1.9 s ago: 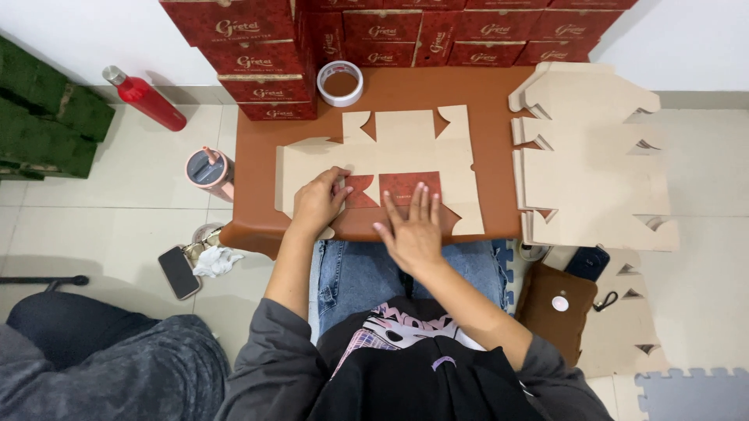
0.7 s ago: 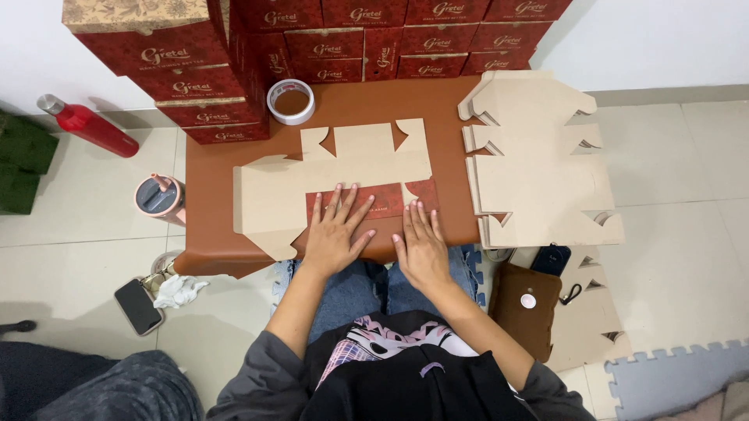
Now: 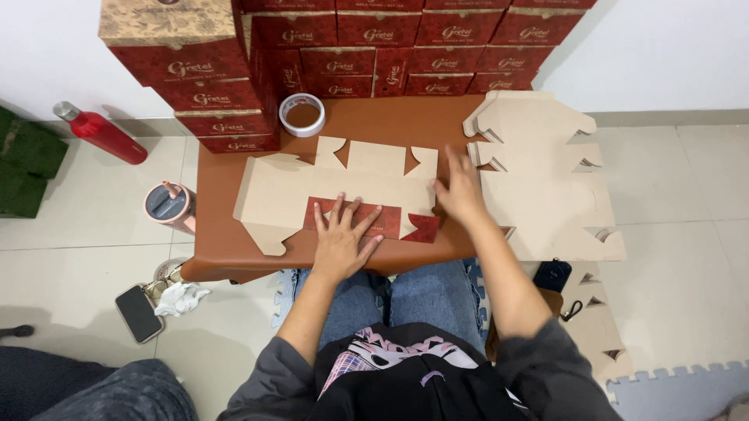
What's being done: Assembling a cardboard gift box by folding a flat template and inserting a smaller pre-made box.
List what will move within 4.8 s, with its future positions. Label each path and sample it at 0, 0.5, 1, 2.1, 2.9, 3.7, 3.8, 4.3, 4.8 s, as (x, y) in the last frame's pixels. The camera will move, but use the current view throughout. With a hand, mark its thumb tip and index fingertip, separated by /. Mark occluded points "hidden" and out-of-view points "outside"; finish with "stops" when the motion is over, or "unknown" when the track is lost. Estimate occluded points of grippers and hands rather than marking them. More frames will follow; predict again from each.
red and tan foldable cardboard gift box: (345, 194) (343, 192) (360, 204) (384, 196) (377, 195) (373, 193) (373, 192) stops
left hand: (382, 239)/(383, 210) (370, 236)/(378, 216) (376, 259)/(392, 239) (387, 225)/(397, 214) (380, 223)/(395, 195) (376, 231)/(387, 207) stops
right hand: (435, 185)/(448, 149) (440, 197)/(435, 194) (449, 242)/(445, 225) (448, 226)/(457, 230) (437, 222)/(417, 215) (400, 198)/(392, 177) (415, 176)/(418, 154) (386, 188)/(379, 172) (395, 195)/(390, 177)

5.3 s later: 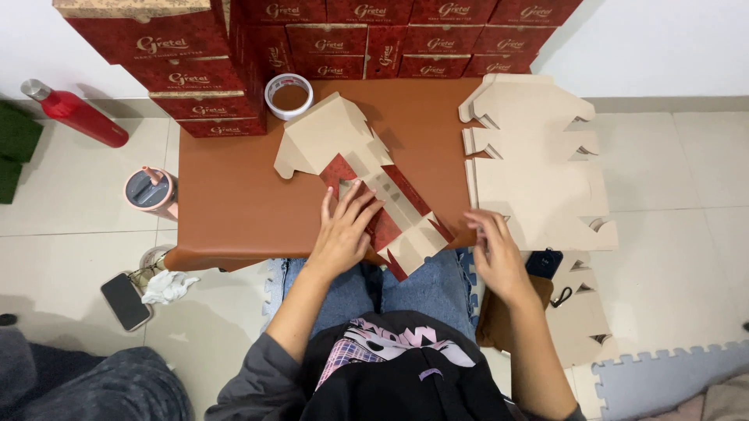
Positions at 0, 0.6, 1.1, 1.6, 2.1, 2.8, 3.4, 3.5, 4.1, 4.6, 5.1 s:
red and tan foldable cardboard gift box: (366, 185) (373, 183) (367, 179) (365, 181) (343, 184) (346, 185) (349, 186) (351, 185) (369, 183) (378, 184) (379, 184)
left hand: (361, 232)/(384, 203) (371, 214)/(367, 208) (377, 218)/(374, 217) (371, 241)/(377, 238) (381, 251)/(370, 233) (275, 214)/(246, 212) (284, 199)/(259, 176) (288, 201)/(271, 176) (335, 230)/(328, 177) (383, 234)/(358, 192) (361, 179)/(340, 148)
right hand: (480, 242)/(466, 215) (409, 280)/(408, 274) (415, 248)/(412, 246) (449, 241)/(449, 241) (465, 212)/(447, 205) (335, 216)/(330, 196) (327, 226)/(322, 149) (329, 224)/(323, 155) (369, 173)/(360, 159) (382, 175)/(386, 143) (385, 176)/(390, 144)

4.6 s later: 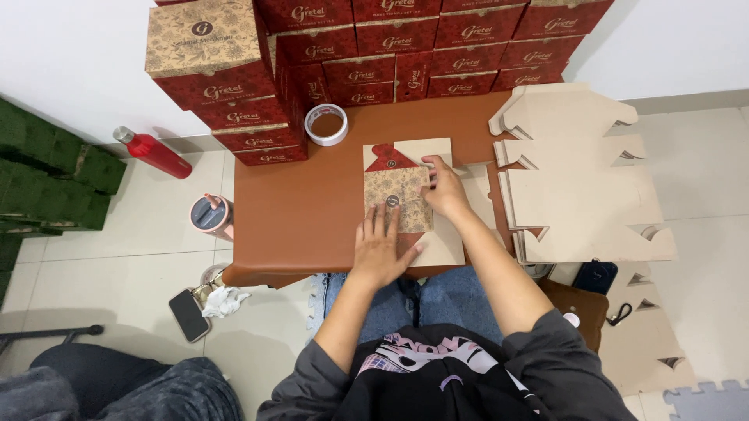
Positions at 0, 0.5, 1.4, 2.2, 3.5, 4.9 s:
red and tan foldable cardboard gift box: (415, 201) (416, 201) (405, 203) (410, 203) (394, 209) (398, 200)
left hand: (421, 249)/(396, 209) (399, 197)/(378, 168) (348, 251)/(308, 221) (441, 235)/(442, 232) (440, 251)/(437, 249) (400, 291)/(406, 298)
right hand: (419, 192)/(422, 162) (421, 193)/(426, 162) (369, 206)/(357, 188) (514, 237)/(503, 232) (467, 198)/(465, 189) (452, 273)/(437, 247)

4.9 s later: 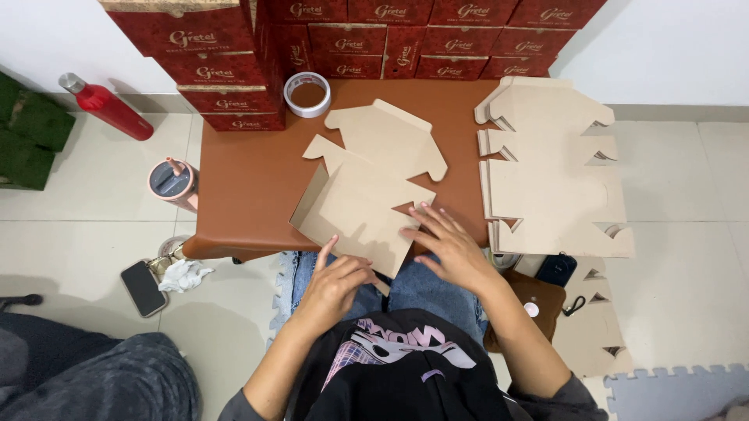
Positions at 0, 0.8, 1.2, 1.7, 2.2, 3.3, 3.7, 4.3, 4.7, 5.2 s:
red and tan foldable cardboard gift box: (369, 181) (369, 191) (369, 187) (372, 187) (374, 186) (381, 189) (379, 194) (391, 183) stops
left hand: (365, 276)/(371, 283) (360, 277)/(357, 280) (355, 264)/(353, 268) (371, 253)/(371, 236) (360, 248)/(361, 247) (376, 246)/(377, 242) (374, 268)/(374, 241) (357, 243)/(379, 240) (362, 231)/(366, 233) (375, 228)/(374, 228)
right hand: (420, 260)/(406, 233) (383, 245)/(386, 244) (384, 241)/(381, 243) (393, 253)/(390, 220) (431, 225)/(422, 224) (386, 234)/(380, 235) (426, 209)/(422, 207) (415, 237)/(413, 236) (406, 232)/(411, 236) (404, 231)/(409, 235)

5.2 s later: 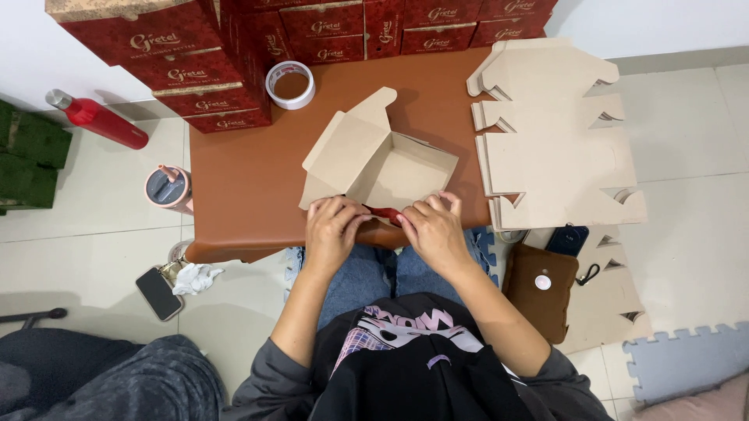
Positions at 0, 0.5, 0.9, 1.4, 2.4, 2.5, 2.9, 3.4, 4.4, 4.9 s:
red and tan foldable cardboard gift box: (383, 163) (384, 160) (389, 159) (387, 150) (391, 158) (392, 167) (394, 178) stops
left hand: (369, 215)/(368, 215) (394, 218)/(397, 201) (367, 210)/(366, 176) (287, 132)/(305, 140) (340, 170)/(325, 128) (333, 179)/(324, 137) (348, 199)/(343, 150) (342, 200)/(336, 152) (341, 188)/(351, 151) (342, 192)/(353, 155)
right hand: (400, 216)/(406, 220) (396, 218)/(401, 219) (443, 191)/(456, 159) (477, 84)/(472, 89) (451, 161)/(451, 126) (456, 166)/(451, 130) (440, 188)/(438, 145) (439, 196)/(429, 151) (443, 187)/(432, 152) (440, 187)/(433, 151)

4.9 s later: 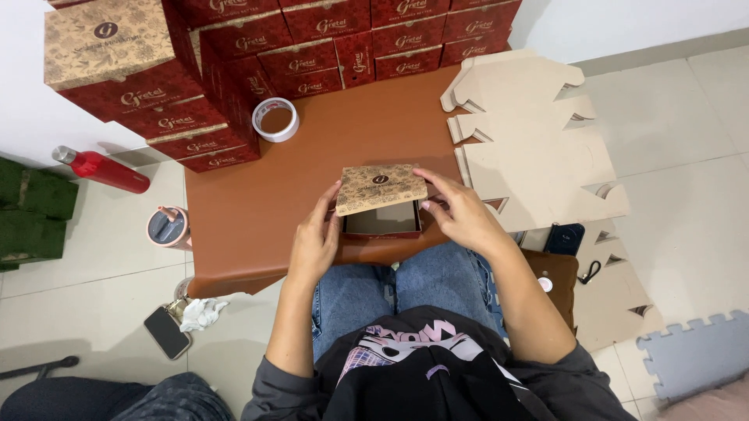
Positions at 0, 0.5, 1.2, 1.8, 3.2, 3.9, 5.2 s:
red and tan foldable cardboard gift box: (382, 200) (383, 201) (375, 194) (375, 190) (394, 190) (387, 181) (383, 178)
left hand: (334, 219)/(341, 183) (338, 227)/(343, 186) (375, 240)/(306, 193) (408, 236)/(335, 196) (364, 222)/(357, 190) (432, 221)/(411, 204) (410, 198)/(406, 201)
right hand: (426, 205)/(416, 172) (431, 218)/(414, 181) (411, 213)/(414, 176) (412, 213)/(410, 178) (433, 218)/(429, 177) (422, 198)/(417, 177) (426, 179)/(426, 158)

